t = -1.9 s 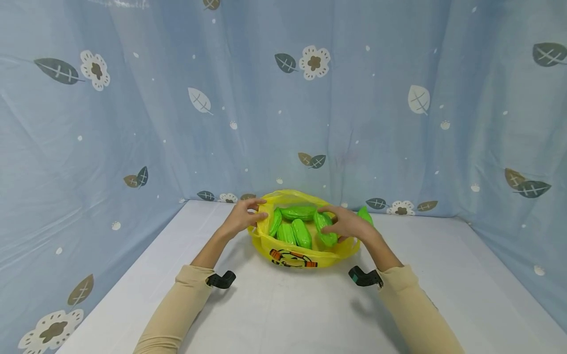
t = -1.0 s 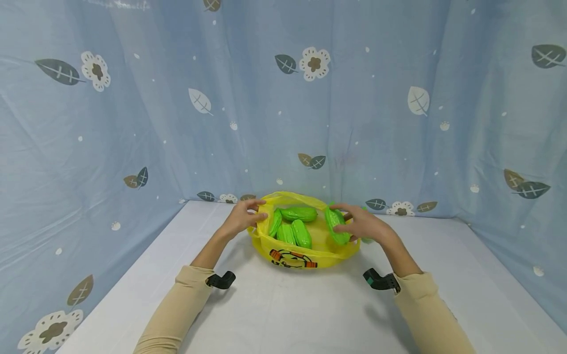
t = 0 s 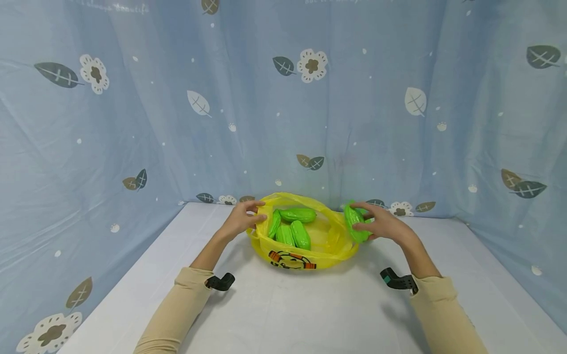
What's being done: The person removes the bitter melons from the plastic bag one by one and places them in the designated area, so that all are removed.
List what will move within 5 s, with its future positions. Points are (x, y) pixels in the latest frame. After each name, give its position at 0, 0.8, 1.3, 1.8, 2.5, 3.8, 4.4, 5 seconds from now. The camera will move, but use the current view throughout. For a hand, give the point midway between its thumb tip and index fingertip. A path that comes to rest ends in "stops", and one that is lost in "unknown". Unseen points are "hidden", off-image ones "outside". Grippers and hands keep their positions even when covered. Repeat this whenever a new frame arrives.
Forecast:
green bitter melon: (355, 223) (367, 222) (375, 220) (382, 220) (386, 220) (384, 226) stops
right hand: (350, 218) (363, 215) (372, 213) (379, 214) (385, 214) (383, 220) stops

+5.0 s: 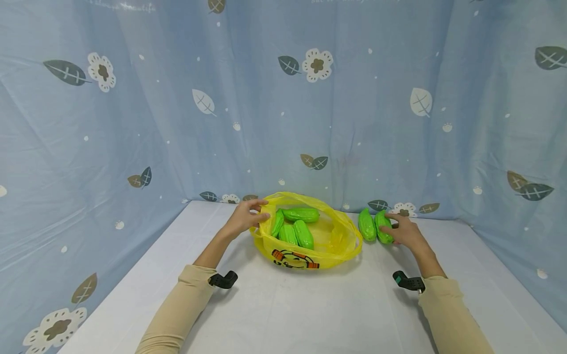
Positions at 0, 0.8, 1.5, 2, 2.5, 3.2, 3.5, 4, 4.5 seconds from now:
right hand: (384, 223) (383, 223) (385, 223) (386, 221) (385, 216) (380, 212) (377, 210) (371, 208) (367, 209)

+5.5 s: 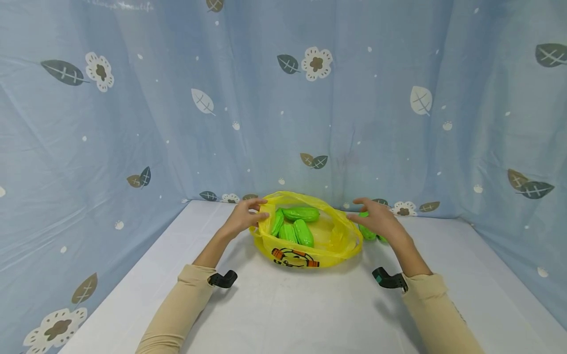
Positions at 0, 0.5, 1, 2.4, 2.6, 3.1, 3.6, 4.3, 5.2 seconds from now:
right hand: (350, 210) (344, 208) (337, 211) (320, 212) (319, 214) (314, 215) (309, 218) (303, 220) (299, 225)

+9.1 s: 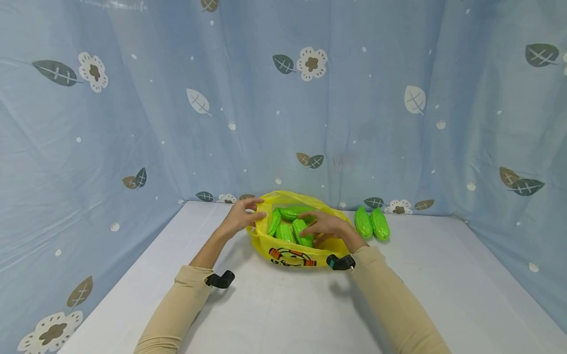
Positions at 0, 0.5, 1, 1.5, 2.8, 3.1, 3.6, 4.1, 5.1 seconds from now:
green bitter melon: (302, 233) (305, 232) (309, 231) (312, 230) (334, 225) (340, 225) (350, 223) (361, 222) (376, 222)
right hand: (297, 227) (300, 225) (304, 224) (308, 220) (330, 214) (336, 214) (347, 212) (360, 211) (374, 211)

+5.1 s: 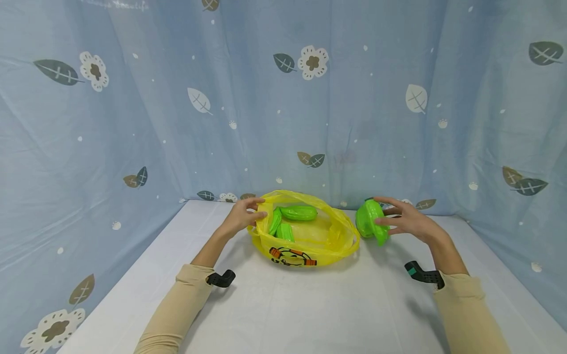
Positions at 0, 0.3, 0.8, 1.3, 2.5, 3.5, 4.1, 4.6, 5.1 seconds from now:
green bitter melon: (377, 221) (379, 221) (383, 220) (390, 216) (398, 217) (400, 220) (399, 223) stops
right hand: (375, 211) (379, 210) (383, 209) (393, 206) (403, 207) (403, 212) (405, 214) (402, 216) (401, 218)

